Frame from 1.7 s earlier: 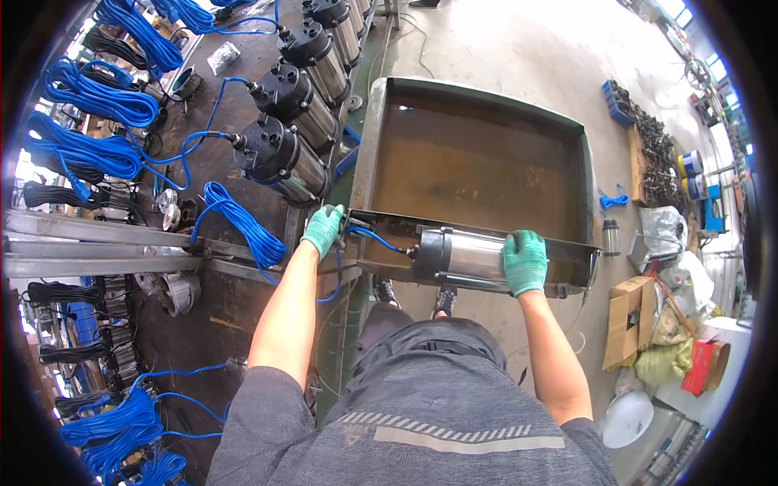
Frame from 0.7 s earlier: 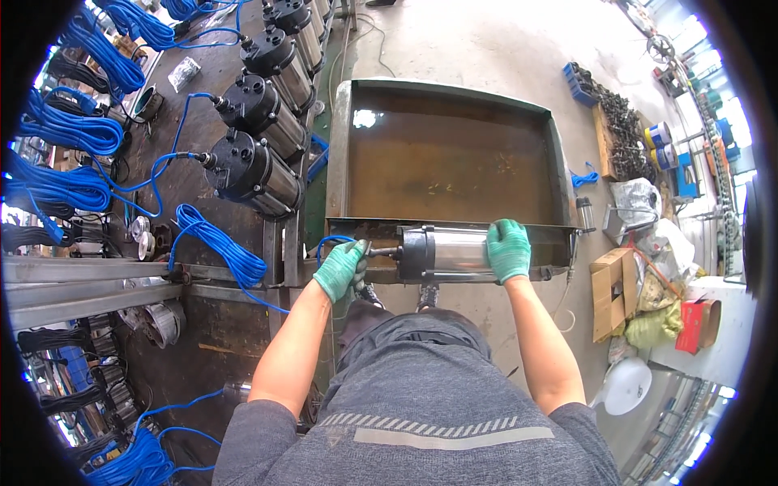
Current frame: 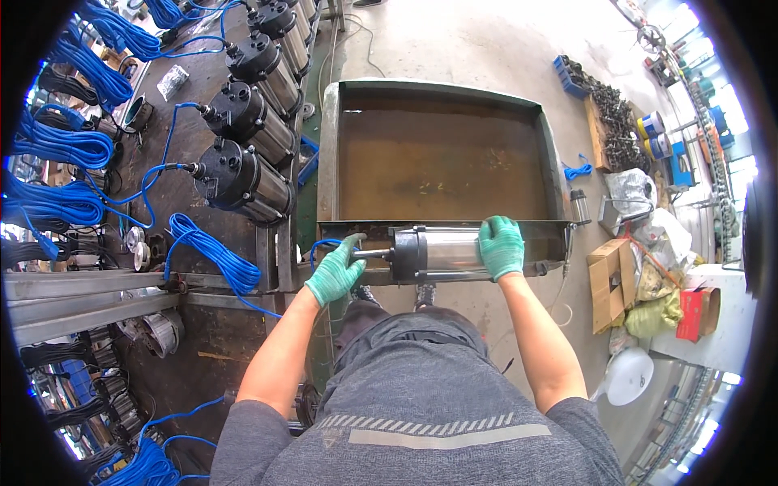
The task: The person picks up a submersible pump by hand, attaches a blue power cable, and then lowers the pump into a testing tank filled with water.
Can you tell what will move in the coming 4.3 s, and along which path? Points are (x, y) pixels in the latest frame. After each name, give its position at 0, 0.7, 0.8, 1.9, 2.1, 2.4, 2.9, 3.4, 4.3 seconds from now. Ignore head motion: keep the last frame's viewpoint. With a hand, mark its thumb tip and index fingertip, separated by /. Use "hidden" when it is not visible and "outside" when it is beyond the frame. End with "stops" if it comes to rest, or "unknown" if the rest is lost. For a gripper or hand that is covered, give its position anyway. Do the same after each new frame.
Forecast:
left hand: (363, 262)/(367, 238) (371, 264)/(365, 255) (375, 257)/(366, 255) (363, 256)/(363, 242) (370, 253)/(357, 249) (354, 233)/(359, 253) (359, 272)/(351, 261) (359, 252)/(357, 259) (362, 247)/(362, 255)

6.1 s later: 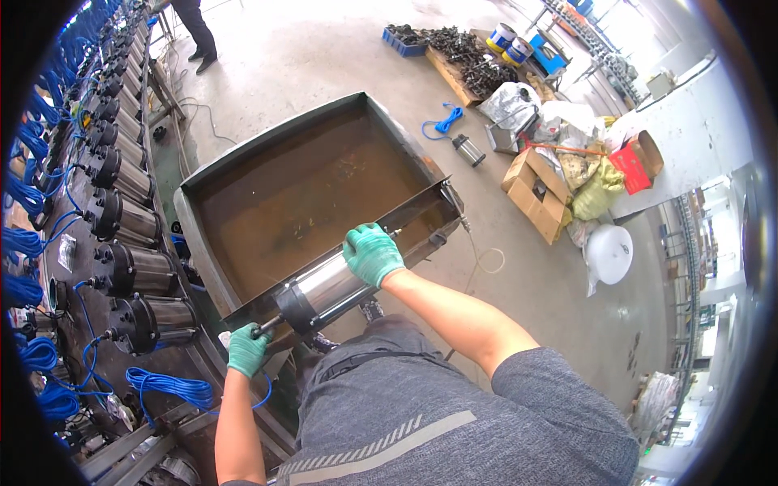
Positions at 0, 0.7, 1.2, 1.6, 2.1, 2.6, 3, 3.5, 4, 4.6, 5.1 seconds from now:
steel submersible pump with black cap: (326, 289) (330, 288) (330, 288) (335, 285) (335, 285) (335, 285) (332, 290) (333, 291) (332, 291) (326, 292) (345, 277)
metal air tool with thin hose: (455, 203) (455, 203) (455, 203) (455, 203) (449, 205) (317, 348) (264, 366) (264, 361) (265, 361) (253, 360) (419, 232)
left hand: (274, 330)/(268, 334) (279, 337)/(270, 336) (279, 335)/(265, 334) (263, 345)/(239, 324) (277, 350)/(263, 337) (247, 324)/(267, 317) (238, 335)/(250, 339) (247, 326)/(256, 333) (251, 326)/(258, 332) (225, 337)/(235, 337) (317, 270)/(302, 256)
right hand: (351, 243)/(357, 244) (356, 240)/(361, 240) (357, 240)/(363, 239) (379, 224)/(378, 220) (449, 213)/(445, 219) (334, 356)/(321, 338) (352, 259)/(348, 246) (355, 258)/(352, 245) (355, 259)/(350, 242) (348, 264)/(344, 249) (438, 257)/(436, 244)

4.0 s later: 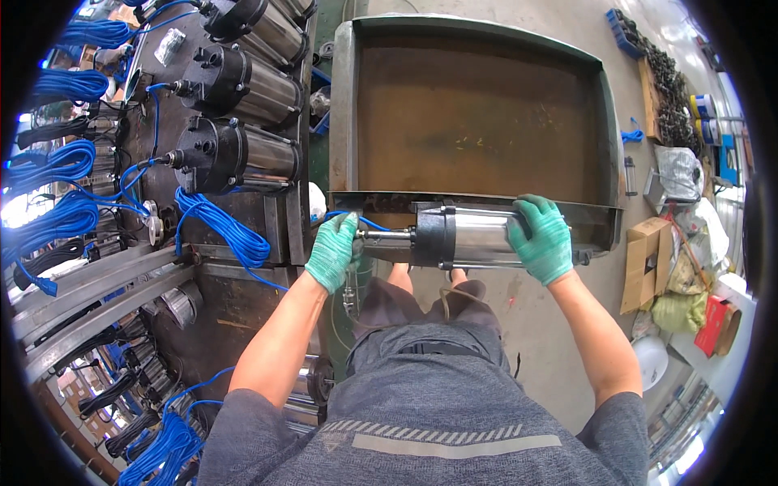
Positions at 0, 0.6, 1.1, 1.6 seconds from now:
steel submersible pump with black cap: (472, 237) (471, 239) (505, 243) (505, 243)
metal socket wrench: (383, 236) (369, 233) (415, 267) hidden
metal air tool with thin hose: (351, 262) (338, 255) (575, 239) (602, 228)
left hand: (356, 214)/(359, 223) (320, 212)/(331, 217) (500, 230)/(486, 195) (321, 262)/(311, 252)
right hand: (515, 223)/(522, 203) (510, 226)/(517, 209) (574, 275)/(580, 261) (598, 248)/(606, 244)

